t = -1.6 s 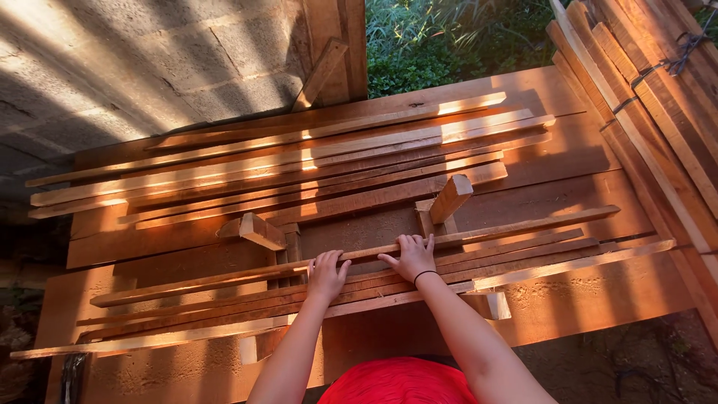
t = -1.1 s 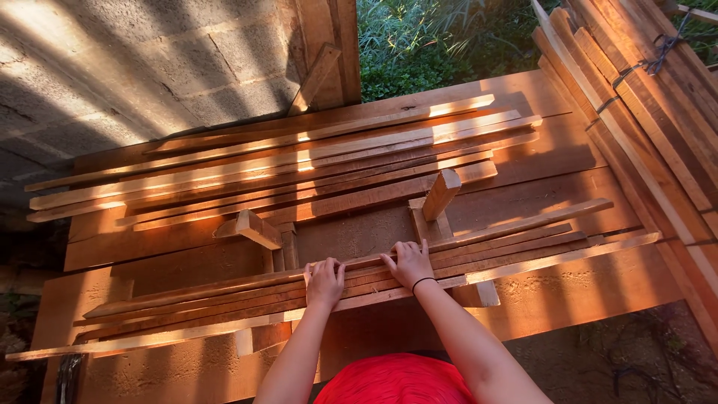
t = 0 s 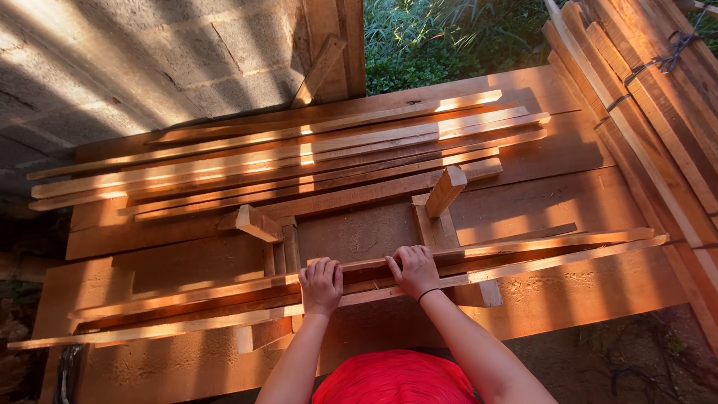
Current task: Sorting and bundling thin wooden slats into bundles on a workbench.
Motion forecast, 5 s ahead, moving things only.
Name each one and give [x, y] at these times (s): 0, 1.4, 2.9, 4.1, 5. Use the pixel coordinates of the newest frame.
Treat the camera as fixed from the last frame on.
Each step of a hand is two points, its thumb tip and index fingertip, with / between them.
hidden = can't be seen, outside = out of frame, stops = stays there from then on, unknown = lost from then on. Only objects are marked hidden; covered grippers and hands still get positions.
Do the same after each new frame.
wavy brown wooden slat: [361, 267] [362, 266] [364, 273] [356, 276] [353, 281]
left hand: [342, 267]/[337, 262] [345, 268]/[337, 265] [351, 298]/[345, 271] [352, 287]/[335, 273] [315, 189]/[305, 185]
right hand: [388, 260]/[396, 258] [384, 261]/[387, 252] [395, 290]/[400, 263] [379, 293]/[388, 261] [365, 182]/[377, 169]

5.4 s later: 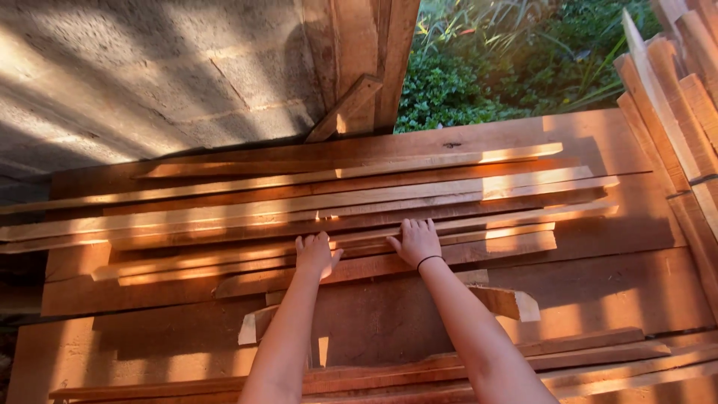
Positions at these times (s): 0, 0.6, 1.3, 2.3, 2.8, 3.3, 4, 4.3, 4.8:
thin brown wooden slat: [361, 236] [377, 260] [404, 353] [372, 320] [379, 336] [382, 358] [379, 370] [379, 378] [381, 389]
left hand: [340, 251]/[325, 244] [332, 257]/[329, 236] [339, 329]/[342, 305] [341, 323]/[342, 306] [358, 329]/[348, 312] [352, 340]/[346, 329] [342, 353]/[342, 347] [347, 355]/[345, 345] [349, 359]/[345, 356]
right hand: [388, 237]/[407, 231] [410, 250]/[418, 228] [444, 327]/[444, 303] [409, 315]/[409, 305] [398, 330]/[405, 309] [396, 343]/[414, 332] [408, 347]/[411, 334] [406, 352]/[412, 340] [406, 368]/[413, 359]

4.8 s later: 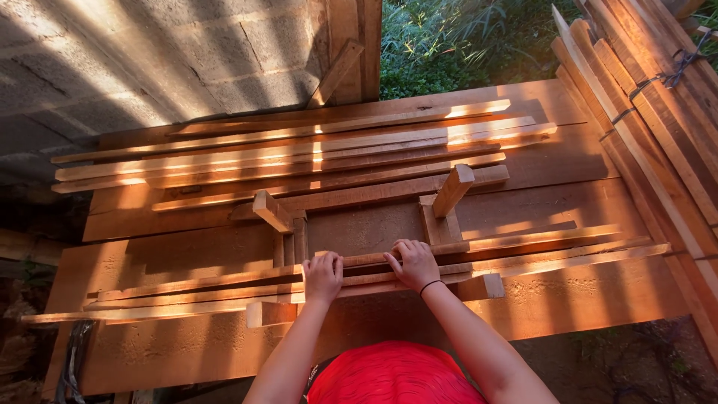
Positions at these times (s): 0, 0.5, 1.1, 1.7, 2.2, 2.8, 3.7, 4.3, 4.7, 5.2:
thin brown wooden slat: [365, 259] [369, 268] [370, 270] [370, 273] [365, 272] stops
shorter thin wooden slat: [333, 181] [333, 181] [333, 181] [333, 181] [333, 181] [333, 181] [340, 176] [345, 161] [352, 191] [365, 211]
left hand: [342, 259]/[338, 259] [349, 266]/[342, 260] [348, 279]/[345, 268] [350, 270]/[343, 271] [341, 262]/[336, 271] [341, 257]/[337, 264] [327, 193]/[322, 188] [338, 170]/[328, 162] [345, 195]/[330, 191] [347, 220]/[338, 217]
right hand: [387, 257]/[394, 252] [386, 261]/[394, 251] [386, 275]/[390, 261] [384, 269]/[396, 266] [381, 261]/[398, 263] [382, 247]/[394, 247] [371, 181]/[377, 172] [375, 179]/[380, 162] [393, 196]/[407, 187] [383, 221]/[391, 215]

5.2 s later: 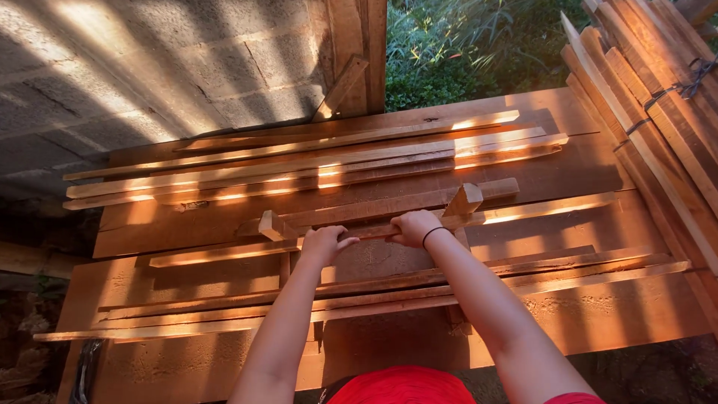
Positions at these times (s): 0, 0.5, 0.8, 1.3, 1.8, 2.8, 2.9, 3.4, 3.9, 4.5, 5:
shorter thin wooden slat: [376, 231] [367, 253] [369, 251] [370, 256] [368, 260] [371, 278] [370, 279] [371, 278] [370, 278] [372, 274] [364, 280]
left hand: [357, 239]/[347, 235] [355, 258]/[347, 255] [358, 258]/[348, 252] [354, 258]/[348, 252] [347, 262]/[336, 260] [349, 277]/[343, 277] [347, 277]/[343, 279] [349, 280]/[344, 282] [346, 280]/[344, 280] [343, 275]/[343, 274] [321, 318]/[340, 329]
right hand: [393, 240]/[401, 233] [390, 259]/[395, 252] [380, 253]/[394, 246] [382, 256]/[393, 249] [384, 256]/[396, 254] [390, 283]/[402, 268] [392, 281]/[402, 269] [399, 278]/[405, 271] [402, 275]/[404, 267] [399, 274]/[401, 263] [389, 319]/[390, 267]

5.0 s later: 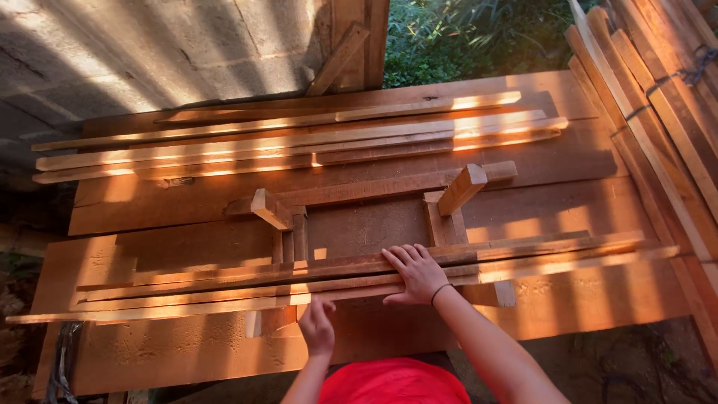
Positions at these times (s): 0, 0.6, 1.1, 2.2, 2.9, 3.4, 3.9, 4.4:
long pale wooden slat: [357, 293] [348, 274] [359, 227] stops
thin brown wooden slat: [361, 270] [358, 261] [367, 258] [368, 254] [375, 274] [374, 280] [375, 285] [374, 288]
reddish wooden slat: [342, 266] [343, 263] hidden hidden [348, 251] stops
thin orange-brown wooden slat: hidden [354, 280] hidden hidden [369, 256] [369, 256] [369, 256] [369, 273]
left hand: [315, 300]/[334, 311] [292, 301]/[327, 283] [314, 240]/[326, 268] [344, 270]/[341, 250] [353, 286]/[340, 279] [348, 292]/[343, 279] [350, 281]/[341, 265] [349, 287]/[338, 270]
right hand: [385, 300]/[386, 248] [388, 283]/[383, 236] [392, 275]/[382, 225] [398, 266]/[390, 243] [400, 289]/[411, 271] [406, 288]/[410, 271] [402, 277]/[409, 261] [403, 282]/[416, 260]

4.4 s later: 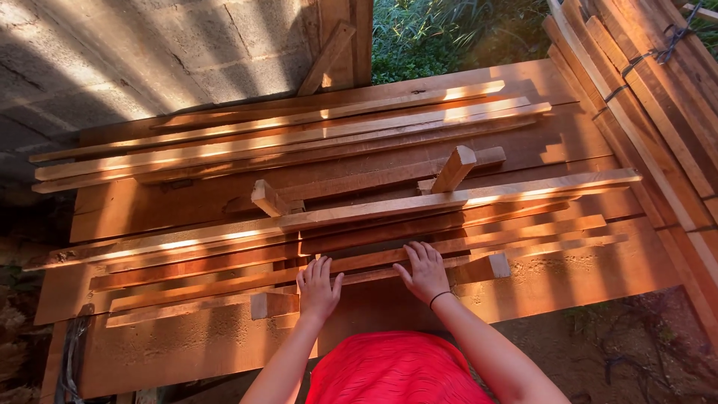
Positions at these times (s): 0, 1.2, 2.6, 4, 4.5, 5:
reddish wooden slat: [334, 240] [334, 240] [339, 253] [345, 259] stops
left hand: [342, 275]/[331, 259] [343, 263]/[331, 268] [337, 265]/[325, 250] stops
right hand: [394, 267]/[405, 245] [394, 262]/[406, 254] [393, 256]/[402, 240] [399, 254]/[406, 244] [400, 253]/[407, 244] [392, 255]/[407, 235]

